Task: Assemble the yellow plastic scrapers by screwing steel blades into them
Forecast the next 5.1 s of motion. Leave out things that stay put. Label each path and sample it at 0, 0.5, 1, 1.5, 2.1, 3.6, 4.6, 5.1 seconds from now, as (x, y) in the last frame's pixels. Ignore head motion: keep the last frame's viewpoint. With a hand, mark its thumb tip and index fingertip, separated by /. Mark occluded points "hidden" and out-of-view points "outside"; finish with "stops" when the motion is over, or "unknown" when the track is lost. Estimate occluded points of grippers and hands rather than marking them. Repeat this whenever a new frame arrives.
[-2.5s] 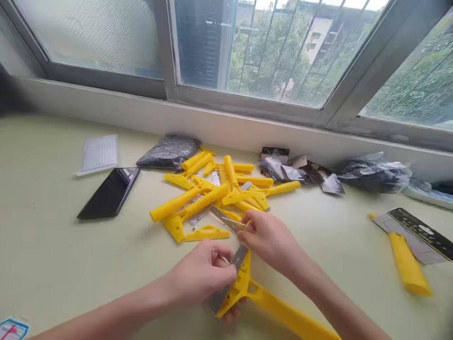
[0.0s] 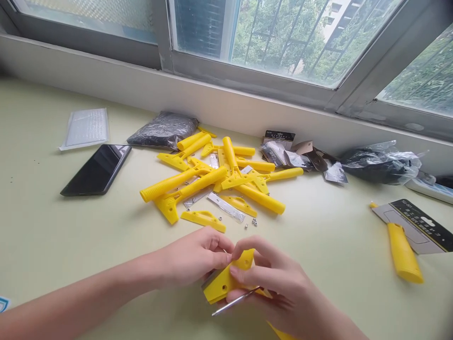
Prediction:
yellow plastic scraper body: (263, 295) (253, 291) (263, 280) (293, 285) (276, 305) (269, 301) (281, 312) (294, 327)
yellow plastic clamp plate: (228, 278) (227, 279) (241, 263) (270, 271) hidden (239, 287) (245, 288) (261, 324)
steel scraper blade: (211, 279) (225, 267) (239, 249) hidden hidden (236, 264) (237, 273) hidden
small screwdriver: (248, 295) (249, 323) (275, 269) (265, 285) (265, 319) (259, 263) (263, 230) (265, 230)
left hand: (241, 260)/(239, 277) (236, 262)/(240, 275) (250, 249)/(258, 262) (243, 269)/(270, 265) (240, 311)/(272, 322) (261, 284)/(245, 270) (258, 287)/(242, 286) (247, 328)/outside
right hand: (236, 293)/(235, 292) (235, 294)/(235, 301) (241, 277)/(263, 245) (262, 276)/(262, 271) (295, 306)/(271, 283) (246, 266)/(257, 273) (263, 224)/(258, 225) (266, 224)/(258, 222)

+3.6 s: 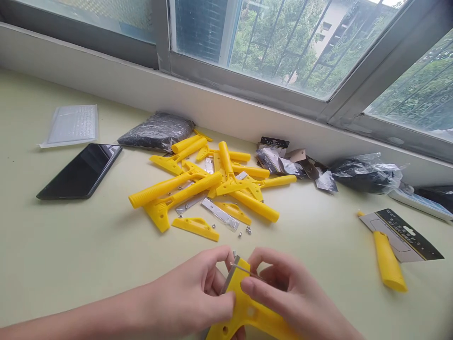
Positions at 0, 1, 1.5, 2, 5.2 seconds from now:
yellow plastic scraper body: (263, 318) (276, 332) outside outside (260, 326)
yellow plastic clamp plate: (232, 302) (239, 304) outside hidden hidden
steel scraper blade: (229, 277) (230, 288) hidden hidden hidden
small screwdriver: (253, 275) (258, 240) (260, 239) (260, 260) hidden
left hand: (256, 301)/(239, 283) (253, 304)/(236, 302) outside outside outside
right hand: (240, 279)/(251, 286) (258, 233)/(252, 234) (261, 233)/(253, 231) (259, 259)/(250, 255) unknown

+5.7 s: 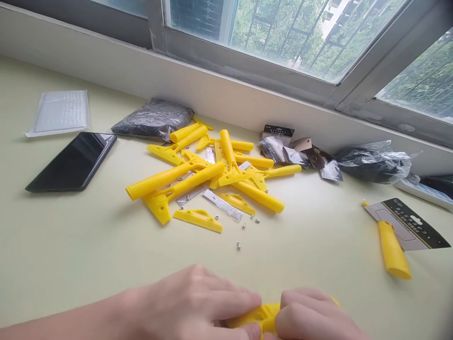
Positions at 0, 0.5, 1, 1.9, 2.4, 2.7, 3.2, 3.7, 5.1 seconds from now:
yellow plastic scraper body: (270, 316) (280, 302) (266, 284) (260, 286) (260, 287) (260, 288) (255, 293) (262, 296) (271, 286)
yellow plastic clamp plate: hidden (244, 293) (226, 280) (232, 276) (233, 275) (234, 275) (235, 276) (235, 277) (228, 275)
steel scraper blade: hidden (240, 290) (217, 273) (226, 263) (228, 263) (229, 264) (229, 265) (230, 264) (219, 265)
small screwdriver: hidden (268, 317) (282, 239) (281, 273) (267, 270) (267, 273) (267, 268) (265, 261) hidden
small steel screw: (239, 246) (239, 246) hidden hidden hidden hidden (247, 269) hidden (240, 251)
left hand: outside (258, 311)/(247, 314) (258, 277)/(236, 256) (257, 277)/(239, 265) (256, 277)/(242, 270) (258, 289)/(240, 272) (260, 284)/(238, 276) (261, 287)/(243, 273) (254, 269)/(234, 254)

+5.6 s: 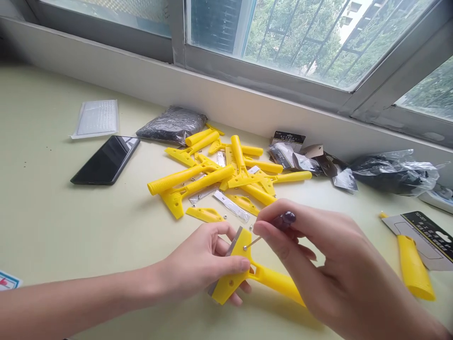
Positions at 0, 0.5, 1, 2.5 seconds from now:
small screwdriver: (270, 230) (267, 228) (273, 233) (276, 256)
left hand: (258, 264)/(242, 249) (260, 266)/(242, 250) (264, 264)/(246, 251) (262, 274)/(240, 253)
right hand: (263, 229)/(263, 245) (271, 232)/(249, 207) (274, 239)/(260, 228) (266, 267)/(297, 276)

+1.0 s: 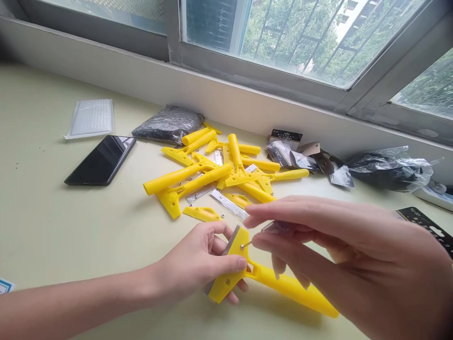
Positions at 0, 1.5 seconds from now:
small screwdriver: (268, 231) (271, 255)
left hand: (261, 262)/(243, 250) (258, 272)/(237, 252)
right hand: (269, 237)/(254, 226) (261, 265)/(292, 274)

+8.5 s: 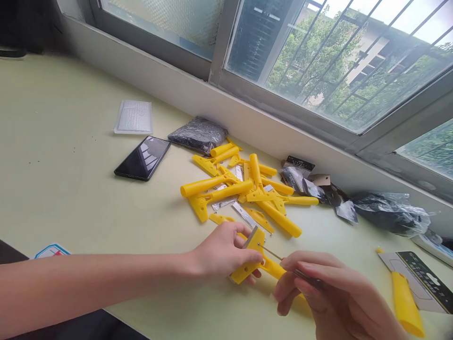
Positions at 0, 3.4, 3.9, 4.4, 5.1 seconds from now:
yellow plastic scraper body: (273, 269) hidden (294, 267) (287, 299) (277, 298)
yellow plastic clamp plate: (249, 256) hidden (253, 247) (257, 274) (254, 280)
steel scraper blade: (246, 246) hidden (249, 233) (253, 260) (249, 265)
small screwdriver: (290, 266) hidden hidden (311, 265) (276, 241)
small steel screw: (258, 245) hidden (262, 237) (267, 261) (263, 266)

